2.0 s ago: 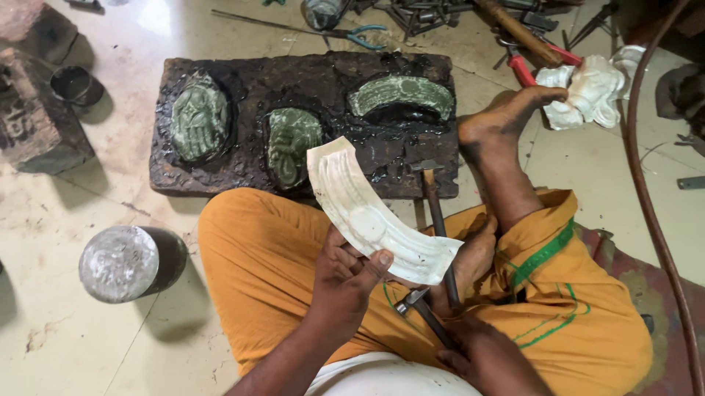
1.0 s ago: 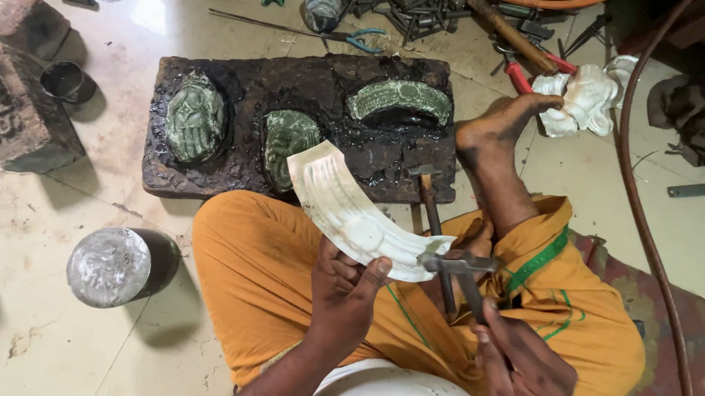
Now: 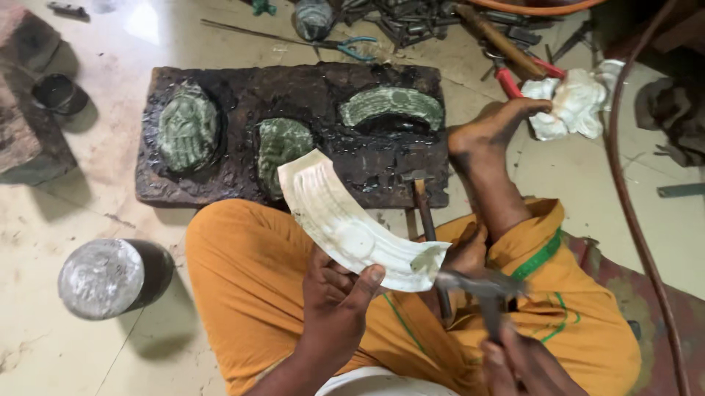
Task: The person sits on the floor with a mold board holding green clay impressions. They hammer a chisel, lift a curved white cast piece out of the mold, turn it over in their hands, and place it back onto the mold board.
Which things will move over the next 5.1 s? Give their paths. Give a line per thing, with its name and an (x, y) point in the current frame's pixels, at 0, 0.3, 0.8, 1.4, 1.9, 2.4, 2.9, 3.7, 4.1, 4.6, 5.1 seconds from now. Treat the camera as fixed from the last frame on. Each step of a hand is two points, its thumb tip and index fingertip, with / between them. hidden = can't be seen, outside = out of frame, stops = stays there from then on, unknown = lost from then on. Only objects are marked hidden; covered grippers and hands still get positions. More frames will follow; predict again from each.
curved white embossed sheet: (352, 238) (351, 241) (370, 249) (383, 267) (403, 243) (407, 245) (406, 244) (405, 252) (433, 279) (432, 297) (443, 309)
small dark-handled hammer: (492, 322) (530, 327) (441, 351) (443, 361) stops
left hand: (379, 269)/(360, 242) (373, 273)/(356, 247) (389, 285)/(373, 243) (405, 295)/(393, 251) (384, 266)/(378, 207) (395, 270)/(381, 208) (396, 267)/(378, 205) (401, 271)/(373, 208) (377, 252)/(353, 217) (360, 270)/(369, 263) (367, 287)/(380, 276)
right hand: (494, 348)/(504, 322) (527, 339)/(512, 337) (454, 356)/(440, 348) (464, 356)/(468, 304) (439, 345)/(439, 328) (455, 351)/(456, 325) (443, 348)/(456, 316) (455, 348)/(445, 316) (513, 293)/(492, 287) (512, 283)/(495, 284) (511, 283)/(498, 286)

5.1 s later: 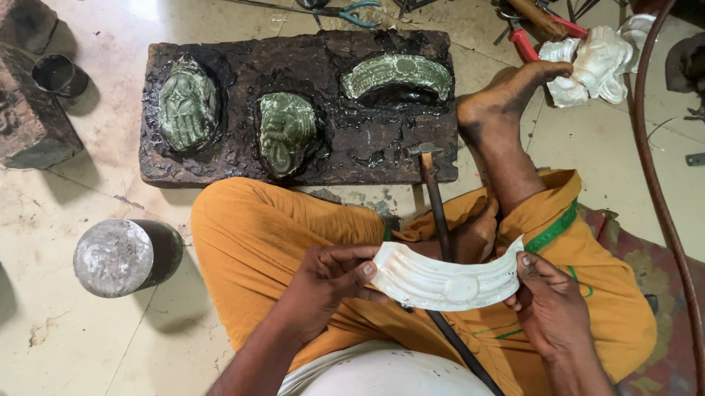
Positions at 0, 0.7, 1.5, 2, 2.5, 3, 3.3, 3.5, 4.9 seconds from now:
curved white embossed sheet: (452, 285) (450, 287) (430, 278) (430, 283) (418, 282) (416, 278) (415, 278) (413, 277) (436, 286)
left hand: (372, 264)/(387, 253) (373, 259)/(392, 250) (365, 248)/(376, 232) (363, 250)/(373, 231) (350, 244)/(356, 220) (350, 242)/(356, 218) (350, 239)/(355, 211) (348, 235)/(354, 204) (358, 259)/(368, 255)
right hand: (523, 258)/(509, 261) (517, 269)/(497, 267) (523, 283)/(500, 286) (529, 295)/(500, 301) (519, 292)/(492, 292) (513, 293)/(491, 292) (509, 294)/(488, 297) (500, 296)/(480, 300) (534, 285)/(508, 284)

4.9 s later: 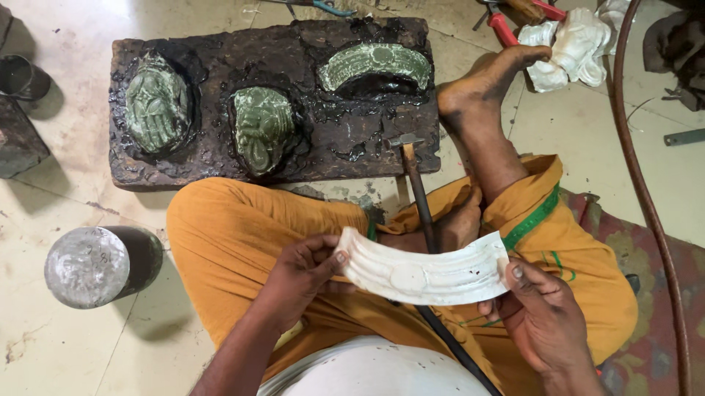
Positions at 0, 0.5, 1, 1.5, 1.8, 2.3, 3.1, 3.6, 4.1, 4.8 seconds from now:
curved white embossed sheet: (421, 277) (437, 244) (373, 223) (315, 26) (377, 1) (443, 12) (391, 74) (380, 73) stops
left hand: (341, 254)/(352, 249) (352, 255)/(358, 237) (371, 235)/(365, 203) (297, 84)/(271, 36) (350, 41)/outside (403, 42)/outside (376, 95)/(381, 41) (350, 109)/(335, 55) (381, 92)/(379, 61) (370, 96)/(383, 56)
right hand: (517, 271)/(492, 271) (512, 266)/(496, 253) (403, 310)/(398, 279) (455, 214)/(460, 205) (456, 220)/(457, 213) (458, 231)/(460, 221) (477, 214)/(474, 210) (469, 205)/(469, 200) (468, 203)/(468, 197) (466, 201)/(464, 195)

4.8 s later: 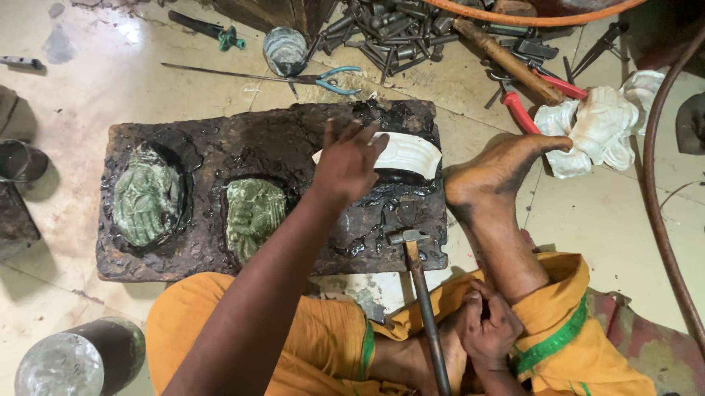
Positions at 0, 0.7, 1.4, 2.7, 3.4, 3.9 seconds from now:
curved white embossed sheet: (386, 151) (383, 148) (381, 149) (376, 132) (383, 146) (384, 147)
left hand: (373, 174)/(387, 135) (338, 186)/(338, 127) (333, 194)/(319, 133) (344, 167)/(334, 132) (351, 187)/(336, 135) (351, 189)/(336, 133)

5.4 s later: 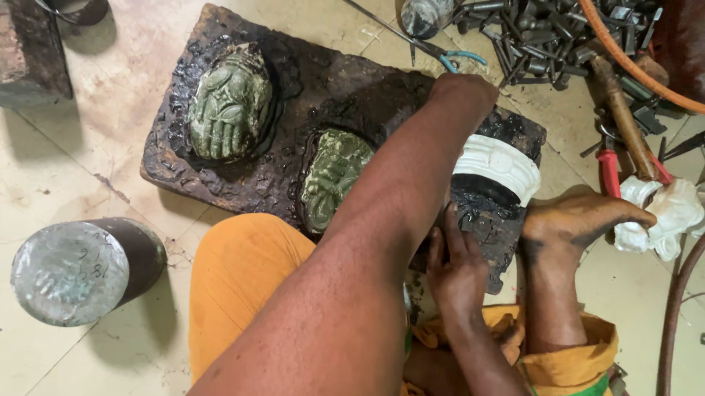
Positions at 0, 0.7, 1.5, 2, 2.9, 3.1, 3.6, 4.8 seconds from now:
curved white embossed sheet: (488, 157) (490, 157) (480, 158) (481, 157) (483, 160) (482, 160) (528, 129) (491, 161)
long hammer with brown and black handle: (446, 225) (453, 229) (475, 288) (527, 261) (587, 344) (573, 333) (570, 329) (573, 324)
left hand: (464, 117)/(476, 103) (468, 115)/(478, 104) (445, 158)/(463, 120) (451, 171)/(468, 145) (433, 181)/(466, 129) (434, 173)/(454, 137) (468, 145)/(499, 95) (423, 224)/(455, 184)
right hand: (438, 235)/(452, 208) (447, 249)/(460, 224) (468, 312)/(492, 291) (523, 276)/(547, 260) (580, 353)/(599, 337) (568, 339)/(589, 327) (561, 332)/(584, 323) (563, 332)/(586, 320)

